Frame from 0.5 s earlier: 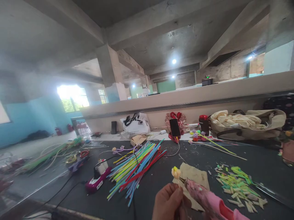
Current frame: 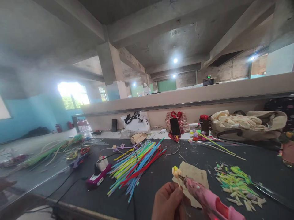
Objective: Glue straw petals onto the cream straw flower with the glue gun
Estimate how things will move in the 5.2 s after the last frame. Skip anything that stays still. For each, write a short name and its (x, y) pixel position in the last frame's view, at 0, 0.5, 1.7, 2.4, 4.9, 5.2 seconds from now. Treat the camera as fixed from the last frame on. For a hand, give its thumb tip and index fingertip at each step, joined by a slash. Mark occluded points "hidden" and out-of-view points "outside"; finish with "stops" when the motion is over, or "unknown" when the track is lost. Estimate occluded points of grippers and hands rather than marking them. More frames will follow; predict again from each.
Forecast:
cream straw flower: (176, 172) (175, 172) (169, 173) (194, 184) hidden (193, 179)
pink glue gun: hidden (206, 201) (196, 200) (206, 207) stops
small cream straw petal: hidden hidden hidden hidden (219, 190) (204, 197)
left hand: (182, 188)/(182, 196) (180, 185)/(180, 194) (172, 186)/(173, 200) (197, 201)/(197, 212) unknown

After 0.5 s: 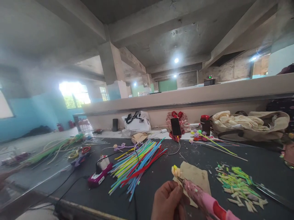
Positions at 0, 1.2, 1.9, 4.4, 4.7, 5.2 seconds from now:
cream straw flower: (176, 172) (170, 172) (195, 184) hidden (195, 179) (189, 180)
pink glue gun: (207, 201) (196, 200) (207, 207) stops
small cream straw petal: hidden hidden hidden (220, 191) (205, 197) (196, 200)
left hand: (181, 184)/(181, 194) (173, 185)/(174, 199) (199, 200)/(198, 212) unknown
right hand: (186, 183)/(182, 188) (206, 204)/(203, 199) (203, 194)/(208, 196) (220, 194)/(217, 189) (204, 199)/(206, 201) (199, 204)/(200, 208)

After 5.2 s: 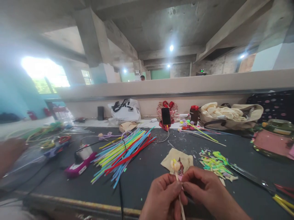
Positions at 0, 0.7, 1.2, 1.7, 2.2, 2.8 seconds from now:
cream straw flower: (175, 166) (175, 164) (181, 166) (185, 174) stops
small cream straw petal: (181, 183) (180, 178) (189, 166) (185, 172) hidden hidden
left hand: (182, 180)/(183, 191) (180, 177)/(182, 198) (179, 177)/(178, 189) (181, 187)/(181, 195) (183, 189)/(185, 195) (186, 190)/(183, 198)
right hand: (183, 186)/(183, 189) (179, 180)/(181, 184) (192, 165)/(192, 170) (187, 172)/(189, 175) (188, 178)/(191, 183) (188, 178)/(187, 182)

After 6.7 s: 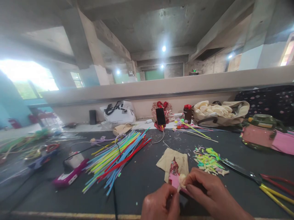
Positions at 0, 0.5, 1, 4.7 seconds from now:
cream straw flower: (182, 180) (182, 181) (181, 181) (158, 168)
right hand: (188, 186)/(189, 193) (188, 185)/(191, 192) (187, 181)/(187, 187) (168, 166)/(166, 166)

